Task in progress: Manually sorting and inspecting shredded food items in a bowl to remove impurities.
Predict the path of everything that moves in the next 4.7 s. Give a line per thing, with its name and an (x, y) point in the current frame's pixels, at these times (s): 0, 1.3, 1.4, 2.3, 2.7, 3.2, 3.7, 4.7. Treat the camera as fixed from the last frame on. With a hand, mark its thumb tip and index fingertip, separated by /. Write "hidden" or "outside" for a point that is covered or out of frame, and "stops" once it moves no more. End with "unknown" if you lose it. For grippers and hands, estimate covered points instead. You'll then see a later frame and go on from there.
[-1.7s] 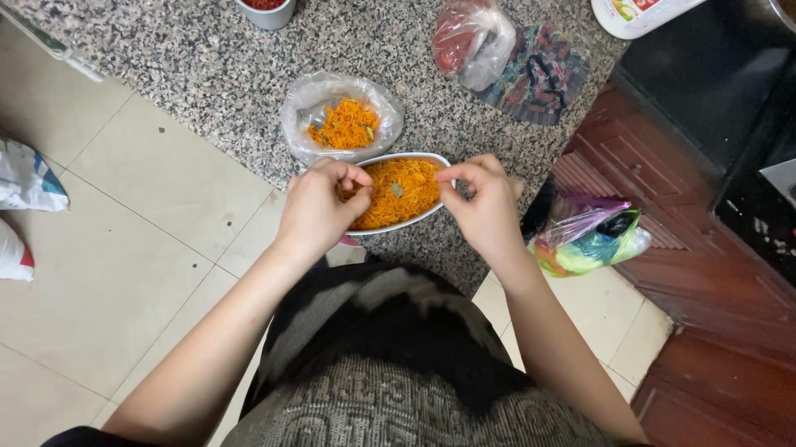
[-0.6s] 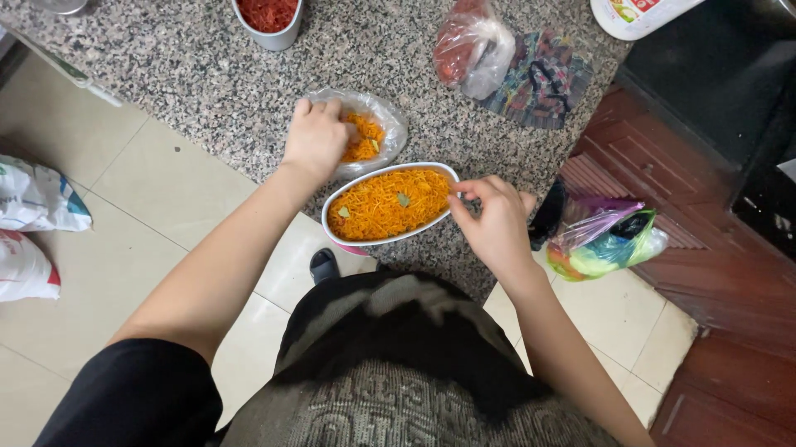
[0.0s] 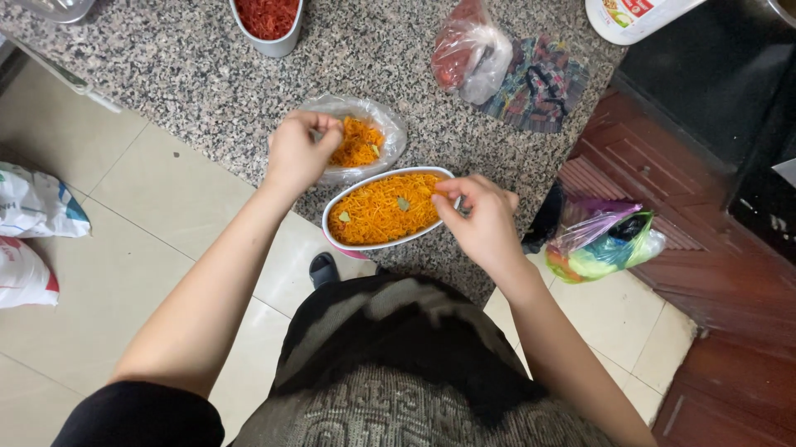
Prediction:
orange shredded food piece: (340, 128) (418, 181) (419, 182) (419, 190) (430, 179) (416, 183) (418, 191) (418, 182)
left hand: (337, 132)/(334, 130) (407, 185)/(411, 184) (406, 186)/(413, 183) (406, 196)/(398, 187) (409, 196)/(400, 193) (408, 197)/(407, 188) stops
right hand: (437, 202)/(439, 191) (429, 195)/(427, 188) (431, 192)/(430, 187) (434, 198)/(435, 195) (446, 186)/(439, 186) (427, 195)/(428, 196) (426, 204)/(435, 201) (429, 194)/(432, 194)

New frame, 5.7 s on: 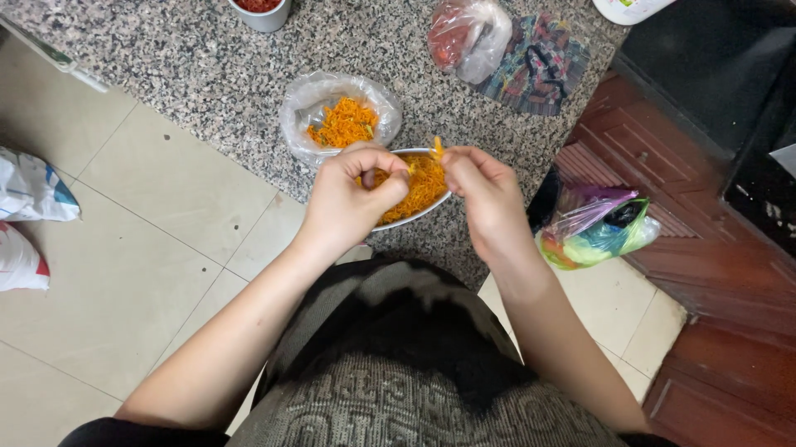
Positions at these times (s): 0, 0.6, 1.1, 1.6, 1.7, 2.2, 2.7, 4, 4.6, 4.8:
orange shredded food piece: (423, 159) (420, 160) (414, 162) (414, 164) (408, 164) (413, 161) (411, 169) (413, 174) stops
right hand: (452, 160)/(441, 160) (435, 169)/(431, 167) (429, 174)/(425, 171) (453, 156)/(448, 158) (457, 157)/(451, 160) (431, 174)/(422, 170) (420, 181)/(422, 171) (424, 186)/(422, 174) (422, 187)/(425, 175) (434, 176)/(436, 167)

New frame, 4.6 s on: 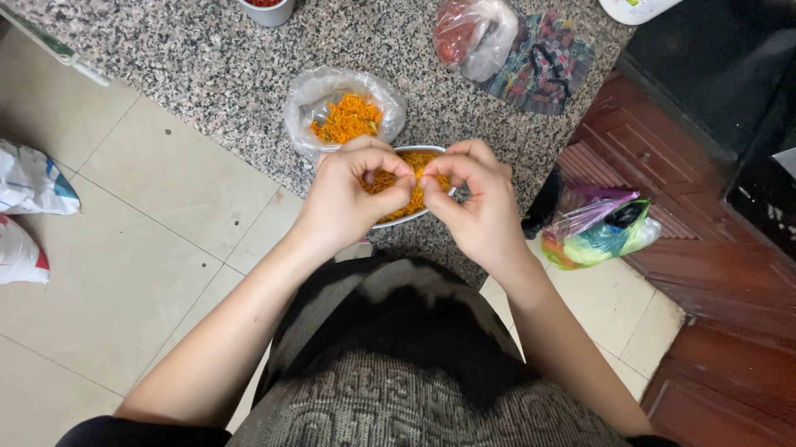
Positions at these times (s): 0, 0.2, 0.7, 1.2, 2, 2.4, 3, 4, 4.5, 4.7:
orange shredded food piece: (419, 176) (422, 175) (416, 173) (396, 168) hidden hidden hidden hidden hidden hidden
left hand: (408, 187)/(403, 179) (407, 188)/(403, 182) (405, 181)/(403, 176) (386, 181)/(382, 176) (359, 203)/(347, 204) (340, 175)/(343, 175) (323, 104)/(320, 96) (410, 167)/(416, 168) (423, 174)/(421, 169) (425, 174)/(424, 173)
right hand: (427, 184)/(430, 173) (439, 174)/(441, 165) (428, 185)/(426, 173) (447, 174)/(457, 166) (443, 171)/(443, 163) (441, 176)/(442, 166) (461, 180)/(462, 170) (430, 165)/(434, 156) (445, 166)/(435, 162) (447, 164)/(436, 160)

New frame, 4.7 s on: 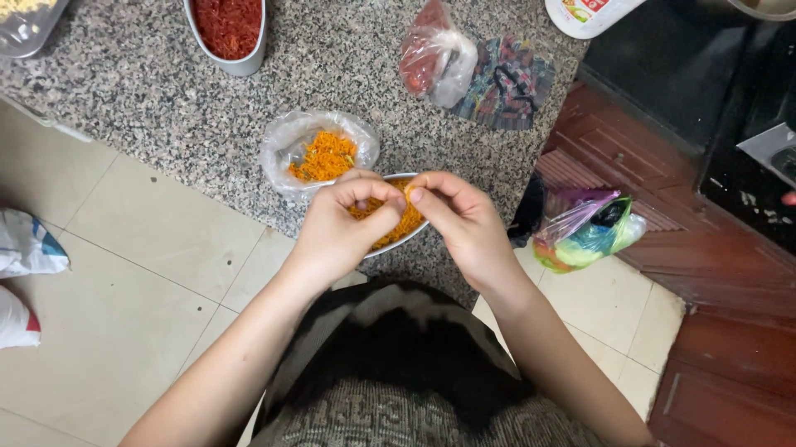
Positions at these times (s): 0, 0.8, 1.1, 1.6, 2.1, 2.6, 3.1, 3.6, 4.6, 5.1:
orange shredded food piece: (407, 191) (411, 193) (405, 185) (409, 206) (360, 210) hidden hidden hidden hidden hidden
left hand: (399, 206)/(399, 205) (398, 208)/(390, 200) (390, 201)/(384, 192) (404, 218)/(393, 205) (354, 227)/(351, 212) (355, 227)/(358, 220) (288, 155)/(289, 152) (277, 152)/(276, 145) (383, 163)/(380, 153) (386, 179)/(392, 177)
right hand: (420, 194)/(409, 191) (428, 193)/(427, 186) (429, 187)/(428, 185) (414, 209)/(414, 198) (412, 203)/(412, 187) (413, 206)/(411, 191) (428, 197)/(426, 186) (435, 198)/(433, 187) (404, 168)/(404, 165) (406, 170)/(398, 167)

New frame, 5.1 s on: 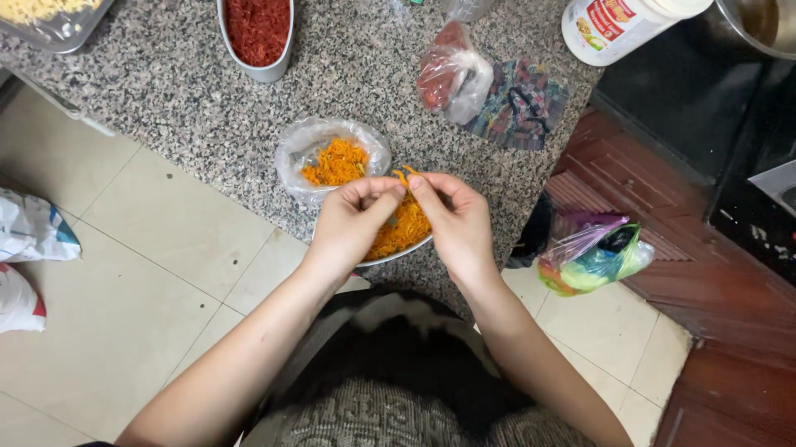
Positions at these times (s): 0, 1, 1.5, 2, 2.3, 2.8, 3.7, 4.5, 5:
orange shredded food piece: (403, 176) (407, 195) (409, 202) (406, 199) (408, 201) (409, 206) (407, 207) (402, 206) (406, 198)
left hand: (397, 191)/(403, 190) (400, 207)/(394, 205) (403, 216)/(397, 210) (394, 212)/(391, 206) (401, 218)/(394, 213) (408, 225)/(395, 219) (402, 220)/(389, 215) (392, 219)/(383, 215) (400, 213)/(393, 212)
right hand: (417, 184)/(410, 181) (418, 205)/(416, 195) (422, 206)/(419, 202) (427, 205)/(425, 202) (420, 211)/(420, 205) (420, 218)/(418, 212) (419, 220)/(416, 211) (425, 217)/(426, 211) (418, 211)/(412, 203)

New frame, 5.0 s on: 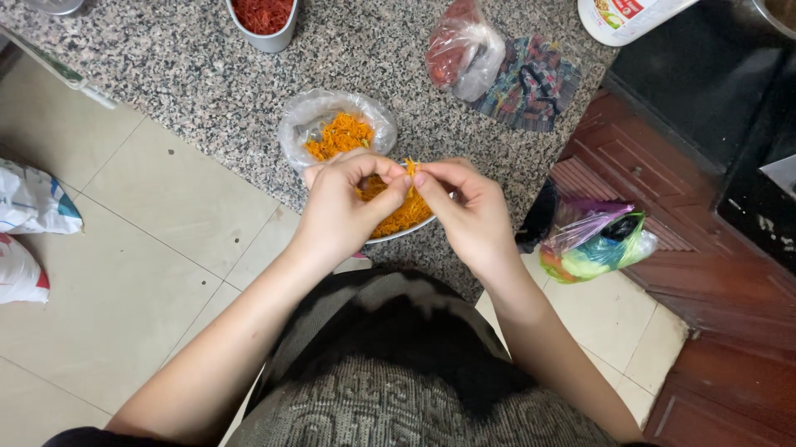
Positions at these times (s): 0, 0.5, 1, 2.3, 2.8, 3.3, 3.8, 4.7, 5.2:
right hand: (422, 183)/(417, 174) (433, 174)/(435, 177) (418, 185)/(416, 178) (418, 186)/(410, 179) (427, 180)/(425, 177) (417, 189)/(416, 180) (418, 191)/(419, 182) (417, 195)/(418, 186) (444, 177)/(441, 175)

